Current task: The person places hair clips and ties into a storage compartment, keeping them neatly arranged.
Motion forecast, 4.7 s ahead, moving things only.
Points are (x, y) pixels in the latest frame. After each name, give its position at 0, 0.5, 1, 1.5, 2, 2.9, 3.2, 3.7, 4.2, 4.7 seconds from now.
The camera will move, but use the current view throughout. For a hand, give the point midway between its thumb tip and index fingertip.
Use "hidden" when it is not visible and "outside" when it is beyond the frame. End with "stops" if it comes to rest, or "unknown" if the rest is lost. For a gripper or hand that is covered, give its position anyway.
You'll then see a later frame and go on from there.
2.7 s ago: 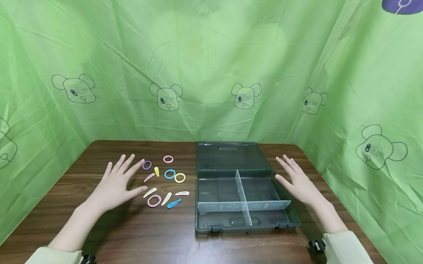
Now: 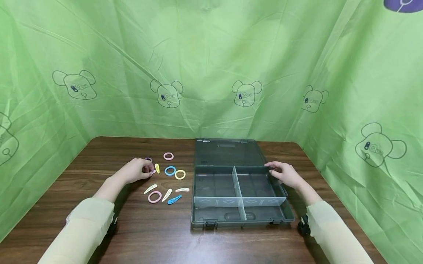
pink hair clip: (152, 173) (152, 173) (152, 172) (160, 165) (175, 162) (200, 172) (206, 178) (208, 186) (207, 191) (206, 193)
left hand: (149, 174) (149, 175) (148, 173) (158, 166) (174, 163) (199, 174) (205, 180) (208, 188) (207, 192) (205, 193)

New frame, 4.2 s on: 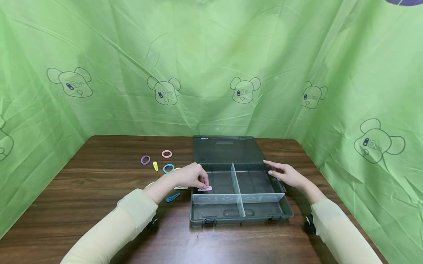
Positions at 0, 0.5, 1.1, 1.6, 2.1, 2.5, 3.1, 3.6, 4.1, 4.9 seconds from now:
left hand: (205, 190) (203, 191) (205, 192) (205, 192) (204, 183) (195, 178) (176, 177) (157, 180) (149, 186) (148, 188)

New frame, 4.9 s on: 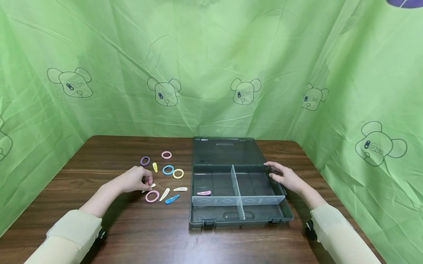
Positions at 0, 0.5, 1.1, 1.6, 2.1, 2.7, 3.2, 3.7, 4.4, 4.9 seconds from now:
cream hair clip: (149, 188) (148, 186) (149, 181) (156, 173) (169, 164) (182, 161) (193, 163) (202, 171) (206, 183) (205, 187)
left hand: (147, 189) (145, 187) (148, 182) (155, 172) (167, 163) (182, 161) (193, 163) (202, 171) (205, 183) (205, 186)

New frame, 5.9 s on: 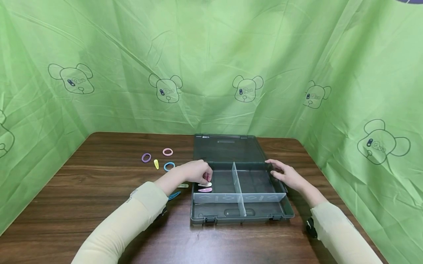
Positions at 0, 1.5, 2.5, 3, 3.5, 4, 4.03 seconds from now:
left hand: (206, 184) (185, 180) (181, 188) stops

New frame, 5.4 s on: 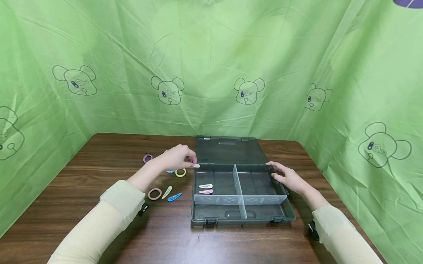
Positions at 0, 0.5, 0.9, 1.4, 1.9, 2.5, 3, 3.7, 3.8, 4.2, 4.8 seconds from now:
cream hair clip: (195, 166) (203, 167) (207, 173) (207, 175) (207, 180) stops
left hand: (191, 166) (202, 168) (206, 173) (205, 176) (206, 179) (206, 180) (207, 178) (205, 173) (204, 173) (198, 173) (187, 180)

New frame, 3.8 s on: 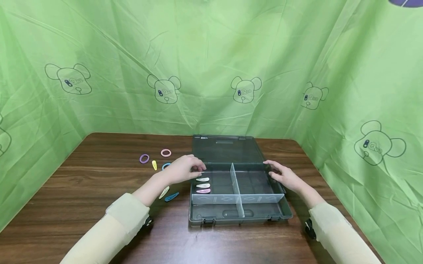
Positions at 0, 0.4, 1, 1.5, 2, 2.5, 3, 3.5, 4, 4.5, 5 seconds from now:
blue hair clip: (172, 197) (172, 197) (172, 197) (172, 197) (172, 196) (171, 197) (169, 196) (170, 190) (177, 177) (192, 170) (203, 169)
left hand: (201, 173) (196, 173) (184, 180) (173, 193) (173, 196) (172, 198) (169, 196) (170, 192) (177, 179) (191, 171) (203, 169)

